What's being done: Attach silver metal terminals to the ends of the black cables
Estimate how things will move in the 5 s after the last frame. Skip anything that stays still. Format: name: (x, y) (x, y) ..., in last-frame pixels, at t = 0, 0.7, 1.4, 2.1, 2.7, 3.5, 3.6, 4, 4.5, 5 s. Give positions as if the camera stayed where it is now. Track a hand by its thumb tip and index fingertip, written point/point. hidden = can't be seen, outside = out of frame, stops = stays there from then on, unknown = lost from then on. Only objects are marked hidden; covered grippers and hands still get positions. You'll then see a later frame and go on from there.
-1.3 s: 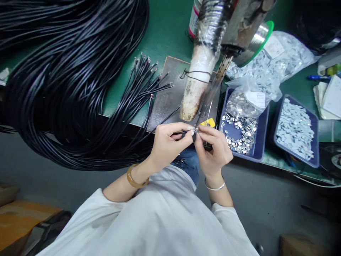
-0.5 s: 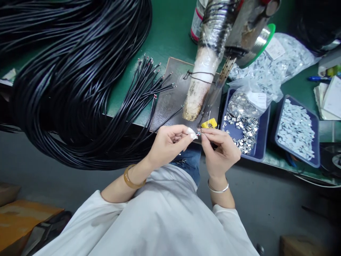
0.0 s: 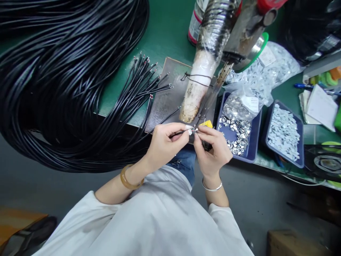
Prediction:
black cable: (178, 133) (177, 140) (175, 147) (179, 136) (180, 132) (176, 162) hidden hidden hidden hidden
black cable: hidden hidden hidden hidden hidden hidden hidden (157, 99) (176, 170) (172, 155)
silver metal terminal: (196, 130) (198, 135) (196, 147) (196, 136) (197, 133) (185, 164) hidden hidden hidden hidden
thin solder wire: (205, 119) (206, 120) hidden hidden hidden hidden (237, 129) (232, 103) (232, 107) (233, 104)
left hand: (190, 133)/(196, 132) (191, 139)/(192, 142) (189, 150)/(192, 153) (190, 139)/(193, 141) (193, 133)/(196, 134) (181, 165)/(181, 169) unknown
right hand: (196, 136)/(196, 136) (202, 139)/(202, 140) (202, 143)/(203, 144) (198, 144)/(199, 146) (196, 137)/(198, 140) unknown

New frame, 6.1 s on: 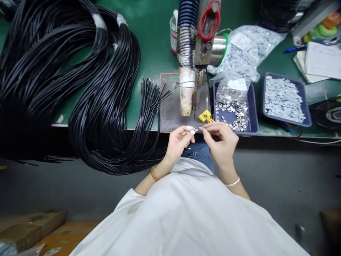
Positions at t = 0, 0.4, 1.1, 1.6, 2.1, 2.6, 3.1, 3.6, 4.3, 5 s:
black cable: (184, 133) (186, 136) (186, 135) (184, 131) (186, 127) (184, 125) (185, 125) (183, 124) (183, 126) (187, 131)
silver metal terminal: (200, 129) (197, 131) (204, 125) (197, 127) (197, 122) (196, 120) (197, 120) (196, 119) (196, 120) (198, 125)
left hand: (197, 131)/(194, 132) (199, 134)/(197, 135) (199, 131)/(197, 132) (196, 127)/(194, 131) (198, 125)/(196, 126) (196, 122)/(195, 124) (195, 124)/(196, 124) (197, 121)/(194, 126) (196, 122)/(195, 125) (197, 130)/(198, 131)
right hand: (206, 130)/(207, 133) (199, 132)/(197, 132) (210, 130)/(207, 130) (202, 131)/(202, 132) (201, 128)/(200, 129) (199, 125)/(199, 127) (199, 125)/(198, 126) (199, 125)/(198, 126) (198, 124)/(196, 125) (200, 126)/(199, 127)

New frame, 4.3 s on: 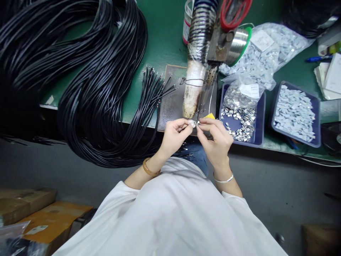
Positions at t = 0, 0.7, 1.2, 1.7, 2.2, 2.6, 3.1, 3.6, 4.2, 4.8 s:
black cable: (183, 127) (186, 133) (183, 136) (182, 129) (184, 127) (186, 130) (173, 144) hidden hidden hidden
black cable: hidden hidden hidden hidden hidden hidden hidden (141, 125) (181, 137) (187, 137)
black cable: hidden hidden hidden hidden hidden hidden hidden (147, 125) (184, 132) (185, 135)
silver metal terminal: (198, 123) (199, 129) (199, 135) (198, 125) (198, 125) (200, 126) hidden hidden hidden hidden
thin solder wire: (211, 100) (208, 106) (218, 109) (211, 103) (211, 100) (215, 102) (251, 120) (228, 87) (216, 106) (212, 105)
left hand: (198, 125)/(196, 128) (197, 134)/(198, 135) (194, 137)/(196, 138) (195, 129)/(194, 131) (197, 128)/(197, 128) (198, 130)/(199, 131) (182, 147)/(184, 137) (149, 136)/(153, 133) (191, 136)/(190, 137) (198, 138)/(197, 141)
right hand: (199, 128)/(197, 129) (202, 131)/(200, 132) (203, 133)/(199, 131) (217, 132)/(220, 126) (201, 129)/(200, 130) (202, 131)/(203, 133) (268, 134)/(271, 133) (226, 128)/(228, 130) (213, 134)/(217, 137) (201, 137)/(199, 137)

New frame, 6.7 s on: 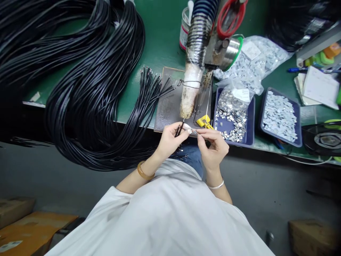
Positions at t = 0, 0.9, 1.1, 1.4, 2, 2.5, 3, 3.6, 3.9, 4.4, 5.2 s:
silver metal terminal: (196, 131) (194, 129) (194, 128) (195, 125) (195, 124) (195, 124) (195, 126) (195, 127) (194, 128) (194, 123) (194, 125)
right hand: (198, 137)/(199, 137) (196, 135)/(196, 136) (195, 135)/(194, 135) (197, 133)/(196, 133) (196, 130)/(196, 131) (196, 130)/(196, 131) (197, 131)/(197, 132) (196, 133)/(195, 134) (196, 133)/(194, 133) (196, 128)/(195, 129) (197, 131)/(196, 131)

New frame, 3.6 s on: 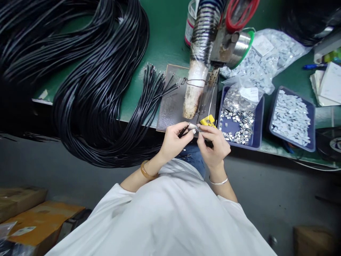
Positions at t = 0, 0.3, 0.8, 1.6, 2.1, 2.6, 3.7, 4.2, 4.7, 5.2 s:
black cable: (187, 131) (184, 133) (185, 129) (186, 130) (186, 129) (186, 132) (186, 138) (189, 129) stops
black cable: (183, 131) (181, 132) (182, 127) (182, 129) (182, 128) (183, 131) (182, 140) (182, 129) stops
thin solder wire: (211, 104) (210, 106) (209, 105) (212, 106) (212, 105) (207, 108) (212, 115) (214, 108) (212, 103) (213, 102)
right hand: (199, 134)/(198, 135) (199, 133)/(197, 134) (199, 129)/(198, 130) (201, 132)/(199, 132) (200, 132)/(200, 133) (202, 131)/(201, 131) (220, 135)/(218, 137) (200, 135)/(200, 136) (200, 130)/(198, 131) (202, 133)/(202, 134)

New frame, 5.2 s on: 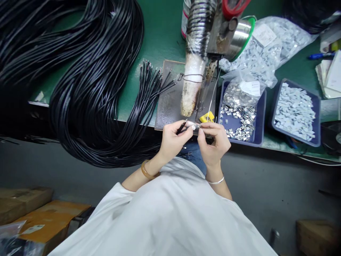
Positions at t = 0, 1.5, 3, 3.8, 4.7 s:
silver metal terminal: hidden hidden (197, 130) (197, 123) (197, 123)
thin solder wire: (212, 98) (231, 88) hidden hidden hidden
left hand: (194, 127)/(196, 130) (195, 134)/(193, 132) (197, 131)/(194, 134) (193, 126)/(194, 128) (193, 125)/(194, 128)
right hand: (201, 131)/(201, 132) (233, 121)/(232, 123) (203, 135)/(202, 135) (200, 130)/(198, 131) (200, 129)/(199, 132)

